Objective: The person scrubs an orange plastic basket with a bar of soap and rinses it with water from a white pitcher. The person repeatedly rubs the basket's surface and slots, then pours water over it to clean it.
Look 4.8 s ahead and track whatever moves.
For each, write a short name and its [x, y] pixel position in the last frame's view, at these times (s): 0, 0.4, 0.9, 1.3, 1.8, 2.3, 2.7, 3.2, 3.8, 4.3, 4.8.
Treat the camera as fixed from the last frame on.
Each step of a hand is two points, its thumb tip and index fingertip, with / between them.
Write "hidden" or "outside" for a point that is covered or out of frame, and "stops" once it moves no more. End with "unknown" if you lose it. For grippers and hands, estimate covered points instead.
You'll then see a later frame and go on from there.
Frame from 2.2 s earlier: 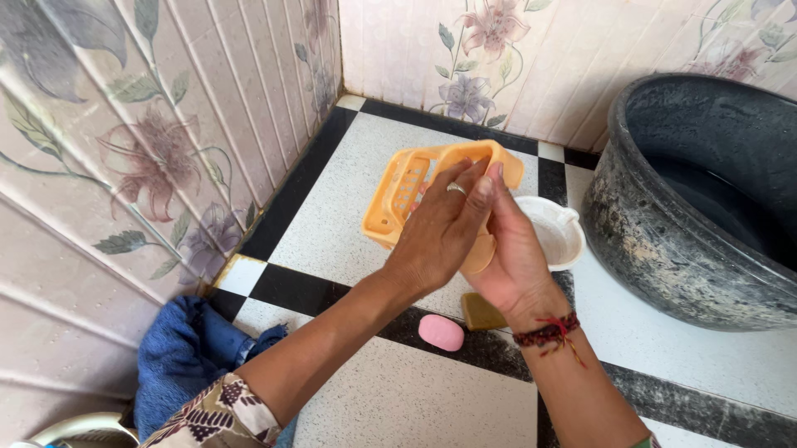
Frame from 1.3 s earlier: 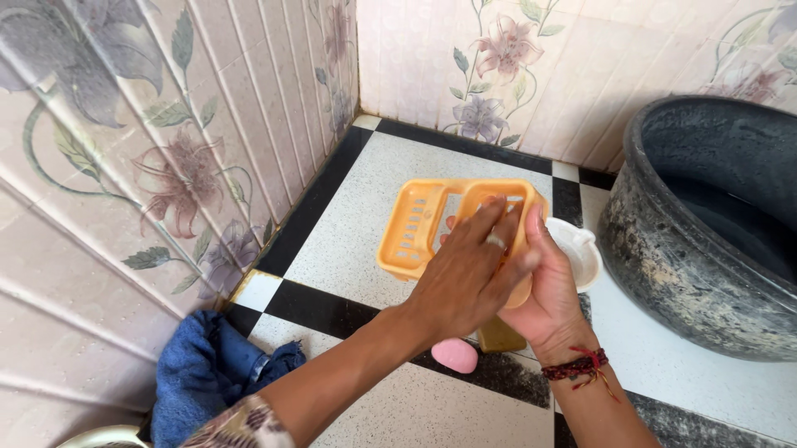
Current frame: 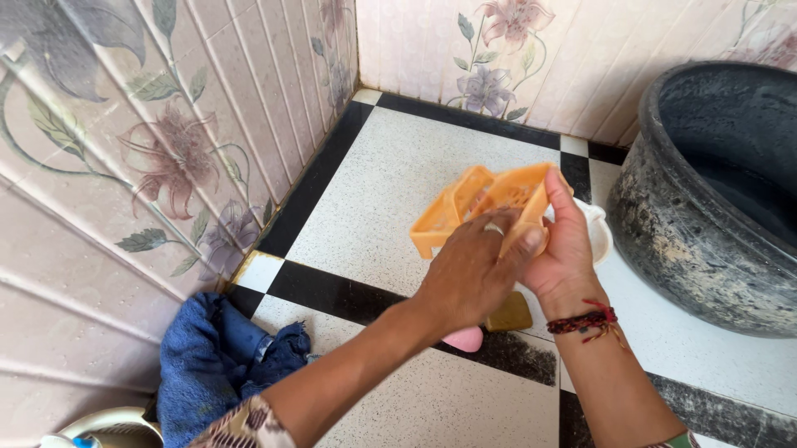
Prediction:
orange plastic soap basket: [483, 207] [485, 200] [510, 195] [499, 180] [455, 163] [483, 180] [483, 178] [483, 192] [476, 209] [477, 226] [475, 220]
left hand: [532, 234]/[509, 217] [549, 246]/[536, 234] [559, 267]/[544, 237] [458, 188]/[424, 197] [424, 174]/[444, 190] [444, 180]/[462, 196] [449, 184]/[465, 204] [459, 193]/[469, 212] [422, 180]/[452, 200] [471, 176]/[459, 177] [482, 179]/[475, 189]
right hand: [556, 166]/[508, 174] [565, 160]/[524, 168] [587, 172]/[536, 159] [577, 191]/[540, 177] [477, 231]/[551, 192] [492, 206]/[535, 166] [455, 233]/[559, 142] [512, 203]/[532, 169] [534, 185]/[523, 182] [539, 191]/[526, 211] [513, 213]/[512, 183]

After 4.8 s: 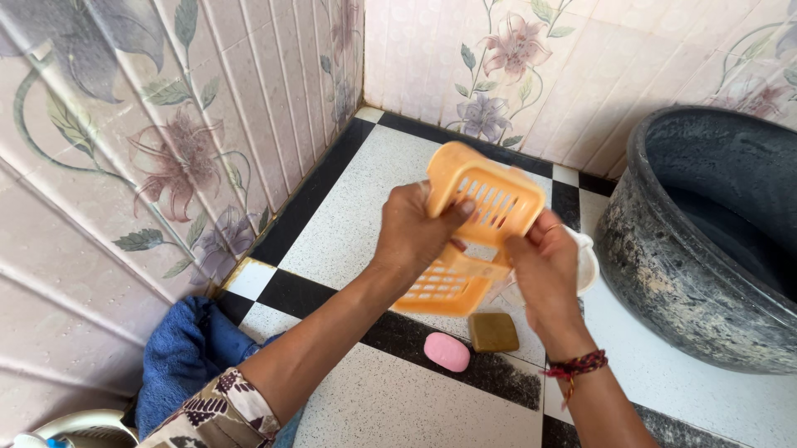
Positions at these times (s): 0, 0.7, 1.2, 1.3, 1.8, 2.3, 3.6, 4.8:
orange plastic soap basket: [468, 236] [452, 252] [443, 270] [445, 268] [440, 252] [458, 252] [481, 277] [468, 282]
left hand: [476, 199]/[469, 207] [475, 208]/[451, 230] [472, 228]/[451, 202] [474, 227]/[445, 206] [455, 232]/[439, 233] [460, 253]/[452, 225] [484, 238]/[495, 248] [479, 236]/[474, 247]
right hand: [504, 233]/[504, 204] [519, 229]/[516, 207] [482, 223]/[484, 210] [480, 229]/[482, 208] [485, 217]/[478, 205] [492, 228]/[492, 242] [520, 259]/[511, 264] [468, 285]/[467, 268]

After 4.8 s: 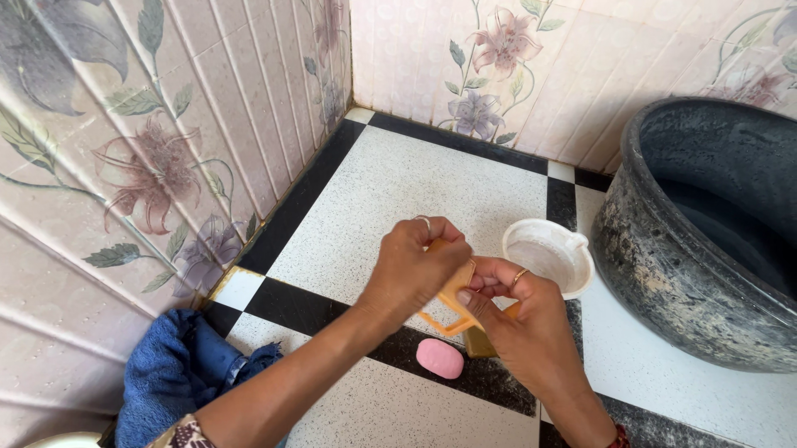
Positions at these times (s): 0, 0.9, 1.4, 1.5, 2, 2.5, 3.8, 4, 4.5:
orange plastic soap basket: [458, 294] [466, 293] [468, 297] [471, 298] [467, 301] [466, 325] [476, 261] [482, 259] [472, 260]
left hand: [469, 244]/[464, 256] [475, 267]/[466, 261] [481, 272]/[467, 264] [482, 280]/[466, 269] [461, 244]/[476, 255] [491, 263]/[502, 269] [477, 209]/[482, 232] [512, 279]/[482, 251] [463, 286]/[453, 266]
right hand: [458, 296]/[457, 277] [484, 295]/[468, 263] [487, 297]/[472, 266] [487, 298]/[477, 266] [493, 291]/[481, 260] [531, 257]/[513, 268] [542, 228]/[518, 230] [544, 219]/[530, 221] [522, 231]/[517, 213]

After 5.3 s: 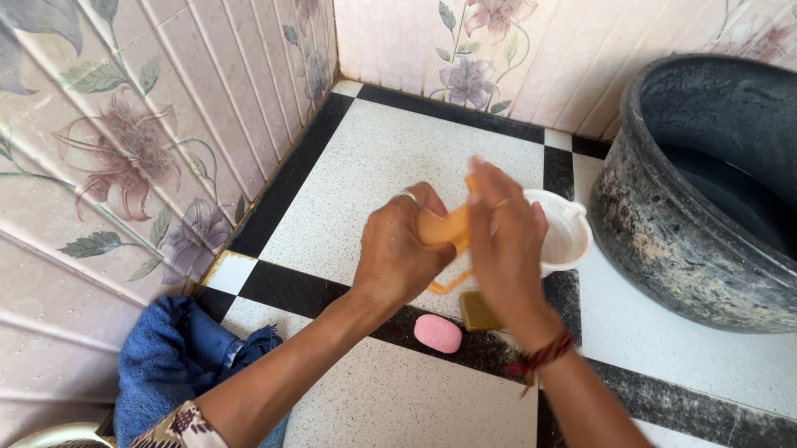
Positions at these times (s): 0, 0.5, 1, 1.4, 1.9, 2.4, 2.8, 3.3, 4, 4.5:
orange plastic soap basket: [448, 233] [447, 234] [446, 197] [461, 197] [437, 172] [444, 171] [455, 194] [440, 184] [447, 162] [413, 154]
left hand: [447, 245]/[441, 226] [463, 232]/[444, 219] [435, 177]/[417, 184] [428, 162]/[409, 181] [407, 148]/[424, 190] [408, 152]/[428, 183] [421, 166]/[440, 197] [423, 164]/[439, 198] [418, 142]/[433, 133] [391, 128]/[412, 132]
right hand: [477, 194]/[476, 164] [473, 201]/[471, 170] [437, 213]/[452, 170] [438, 197]/[407, 178] [431, 195]/[406, 182] [420, 214]/[431, 169] [424, 194]/[444, 165] [455, 178]/[441, 165] [455, 190]/[476, 162] [400, 228]/[444, 184]

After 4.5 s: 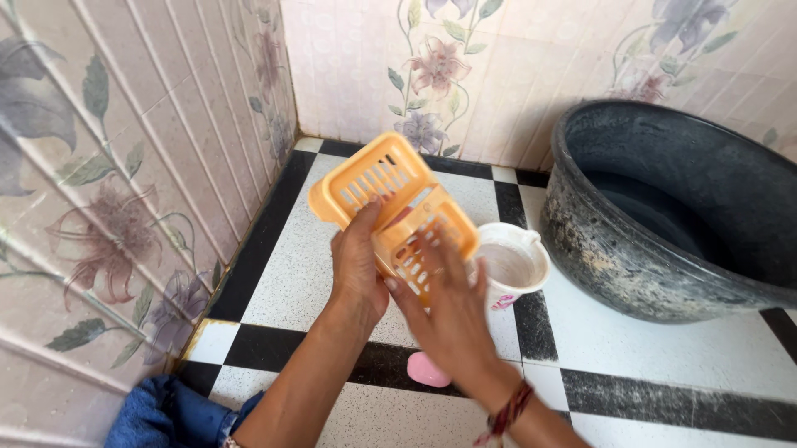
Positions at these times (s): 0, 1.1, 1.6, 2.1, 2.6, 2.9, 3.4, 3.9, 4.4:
orange plastic soap basket: [396, 214] [397, 176] [403, 182] [416, 220] [409, 238] [409, 244] [389, 221] [414, 203] [421, 181]
left hand: [375, 195]/[391, 194] [370, 167]/[383, 165] [434, 191]/[417, 181] [419, 219]/[402, 213] [419, 230]/[407, 231] [418, 232]/[408, 233] [411, 229]/[381, 222] [407, 200]/[402, 200] [416, 193]/[408, 186]
right hand: [394, 281]/[426, 236] [406, 267]/[418, 184] [446, 227]/[440, 207] [527, 264]/[514, 260] [477, 187]/[466, 187] [525, 266]/[513, 266] [438, 197]/[422, 207] [433, 246]/[412, 227] [441, 256]/[427, 226]

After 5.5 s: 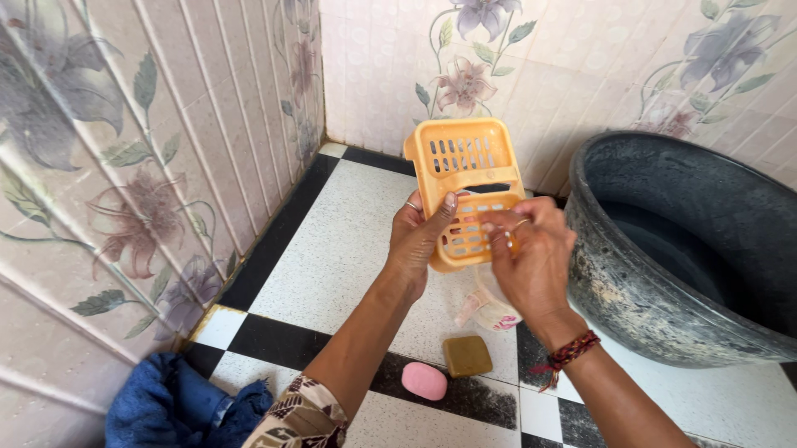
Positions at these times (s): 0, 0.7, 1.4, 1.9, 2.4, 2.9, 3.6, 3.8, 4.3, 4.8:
orange plastic soap basket: [467, 190] [475, 197] [478, 206] [488, 209] [481, 205] [483, 208] [475, 207] [474, 205] [468, 203] [453, 184]
left hand: [456, 196]/[457, 194] [458, 193]/[465, 196] [459, 194]/[465, 207] [473, 198]/[476, 213] [464, 195]/[468, 211] [468, 202]/[471, 216] [460, 196]/[464, 211] [461, 197]/[466, 211] [455, 198]/[458, 212] [431, 177]/[439, 185]
right hand: [494, 232]/[488, 221] [499, 238]/[495, 228] [489, 235]/[504, 237] [471, 232]/[474, 229] [467, 236]/[470, 230] [475, 237]/[479, 231] [468, 245]/[472, 242] [472, 246]/[476, 244] [464, 248]/[464, 240] [434, 277]/[423, 251]

